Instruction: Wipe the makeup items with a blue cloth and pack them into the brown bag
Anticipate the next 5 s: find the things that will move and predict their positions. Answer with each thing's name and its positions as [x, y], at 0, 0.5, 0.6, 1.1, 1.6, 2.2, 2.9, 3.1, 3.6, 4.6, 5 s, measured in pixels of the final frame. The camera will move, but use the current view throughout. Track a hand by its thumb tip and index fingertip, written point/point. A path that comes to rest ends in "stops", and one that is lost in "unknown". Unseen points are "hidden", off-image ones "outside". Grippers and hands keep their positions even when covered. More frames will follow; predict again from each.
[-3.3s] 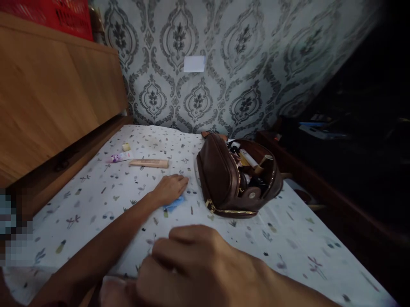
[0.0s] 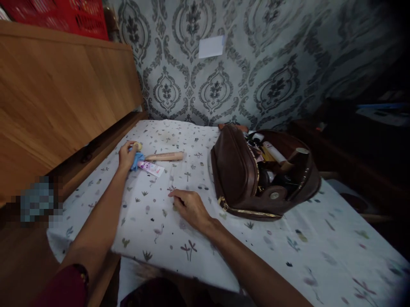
blue cloth: [137, 160] [184, 173] [187, 177] hidden hidden [176, 192] [177, 192] [177, 191] [176, 191] [177, 197] [179, 200]
small jar with yellow lid: [138, 147] [187, 173] [190, 176] [189, 181] [186, 185] [194, 172] [193, 175] [192, 175] [193, 174] [187, 182] [189, 180]
left hand: [137, 145]/[138, 144] [188, 167]/[189, 168] [194, 173]/[192, 172] [193, 169]/[193, 169] [190, 170]/[194, 169] [192, 173]/[192, 170] [190, 168]/[187, 180] [189, 165]/[184, 180] [189, 167]/[186, 179] [187, 165]/[188, 175] [189, 165]/[189, 176]
right hand: [177, 198]/[165, 196] [183, 184]/[190, 167] [185, 182]/[191, 167] [182, 183]/[193, 178] [184, 190]/[187, 183] [191, 175]/[193, 169] [188, 178]/[190, 172] [187, 181]/[189, 171] [190, 178]/[191, 168] [183, 177]/[182, 180] [181, 185]/[182, 171]

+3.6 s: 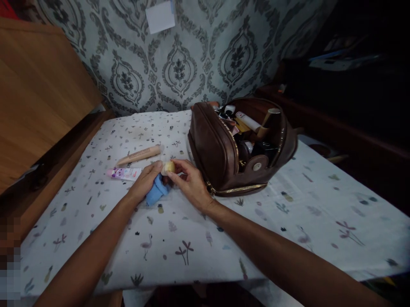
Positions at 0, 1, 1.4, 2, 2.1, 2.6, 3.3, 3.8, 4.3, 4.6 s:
blue cloth: [156, 191] [158, 198] [162, 201] [185, 189] [193, 184] [214, 166] [215, 168] [218, 170] [220, 170] [205, 169]
small jar with yellow lid: [168, 168] [160, 179] [163, 175] [178, 162] [197, 149] [272, 119] [239, 131] [241, 148] [240, 153] [240, 153]
right hand: [167, 173]/[167, 161] [158, 174]/[160, 178] [159, 184]/[158, 167] [171, 170]/[166, 148] [193, 158]/[186, 134] [274, 124]/[267, 108] [240, 130]/[236, 130] [244, 148]/[239, 145] [246, 133]/[239, 135] [253, 135]/[241, 151]

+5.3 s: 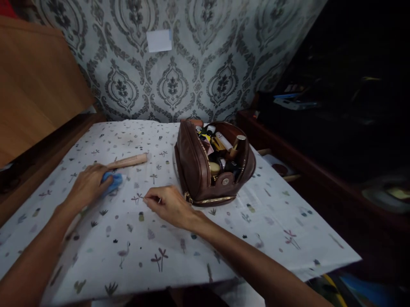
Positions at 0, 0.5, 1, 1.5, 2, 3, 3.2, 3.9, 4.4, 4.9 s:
blue cloth: [112, 182] [119, 201] [129, 182] [140, 196] [139, 192] [135, 192] [133, 185] [148, 189] [135, 187] [125, 178]
pink and white cream tube: [123, 185] [132, 189] [149, 196] [154, 200] [154, 198] [146, 196] [147, 191] [146, 193] [145, 194] [143, 197]
left hand: [115, 175]/[114, 176] [125, 191]/[116, 198] [130, 175]/[132, 169] [142, 188]/[142, 189] [144, 191]/[145, 185] [139, 191]/[142, 183] [134, 187]/[138, 181] [147, 198]/[149, 186] [134, 189]/[135, 184] [128, 184]/[131, 175]
right hand: [145, 201]/[145, 208] [144, 206]/[142, 203] [149, 203]/[152, 187] [153, 208]/[157, 200] [156, 204]/[157, 200] [150, 198]/[156, 190] [150, 194]/[156, 187] unknown

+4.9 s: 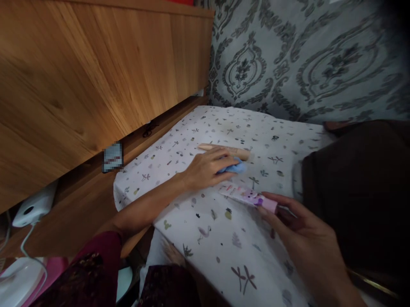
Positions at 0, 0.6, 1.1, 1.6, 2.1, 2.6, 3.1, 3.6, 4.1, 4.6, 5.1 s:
blue cloth: [233, 166] [218, 185] [226, 183] [223, 188] [221, 188] [224, 189] [220, 185] [220, 187] [218, 188] [228, 186] [228, 184]
pink and white cream tube: [250, 199] [246, 200] [253, 202] [253, 196] [253, 197] [255, 199] [255, 194] [254, 199] [251, 201] [259, 198] [255, 195]
left hand: [239, 175]/[239, 166] [231, 190]/[225, 184] [239, 187]/[229, 183] [243, 196]/[231, 193] [243, 195]/[223, 191] [246, 196]/[229, 193] [242, 191]/[224, 189] [240, 194]/[226, 191] [239, 195]/[224, 191] [244, 190]/[234, 190] [241, 190]/[234, 185]

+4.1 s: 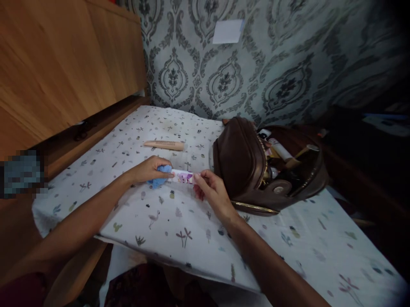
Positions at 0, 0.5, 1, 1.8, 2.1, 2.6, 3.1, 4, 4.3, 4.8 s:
blue cloth: [161, 175] [167, 171] [168, 170] [177, 174] [171, 172] [160, 161] [189, 144] [255, 123] [273, 130] [268, 139]
pink and white cream tube: [183, 177] [187, 174] [185, 173] [186, 174] [186, 175] [178, 176] [178, 180] [226, 172] [287, 180] [350, 167]
left hand: [175, 176]/[166, 176] [177, 171]/[173, 173] [176, 172]/[173, 170] [180, 186]/[181, 172] [178, 181]/[171, 179] [178, 162]/[167, 164] [211, 141]/[190, 149] [288, 123]/[263, 127] [295, 133]/[285, 134] [291, 145]/[272, 146]
right hand: [193, 173]/[197, 182] [199, 168]/[198, 172] [196, 171]/[198, 174] [189, 177]/[192, 170] [192, 174]/[194, 173] [185, 184]/[189, 179] [171, 203]/[182, 193] [217, 195]/[214, 188] [294, 202]/[276, 178] [368, 180]/[349, 173]

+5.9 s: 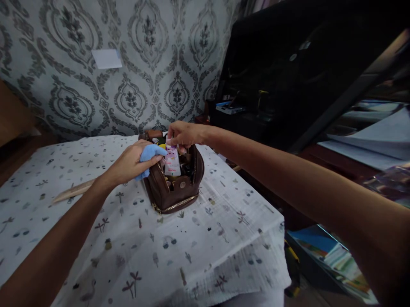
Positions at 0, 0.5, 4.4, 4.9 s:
pink and white cream tube: [172, 159] [170, 166] [174, 171] [173, 173]
right hand: [166, 144]/[168, 147] [167, 157]/[166, 152] [163, 159]/[164, 157] [166, 162]/[166, 161]

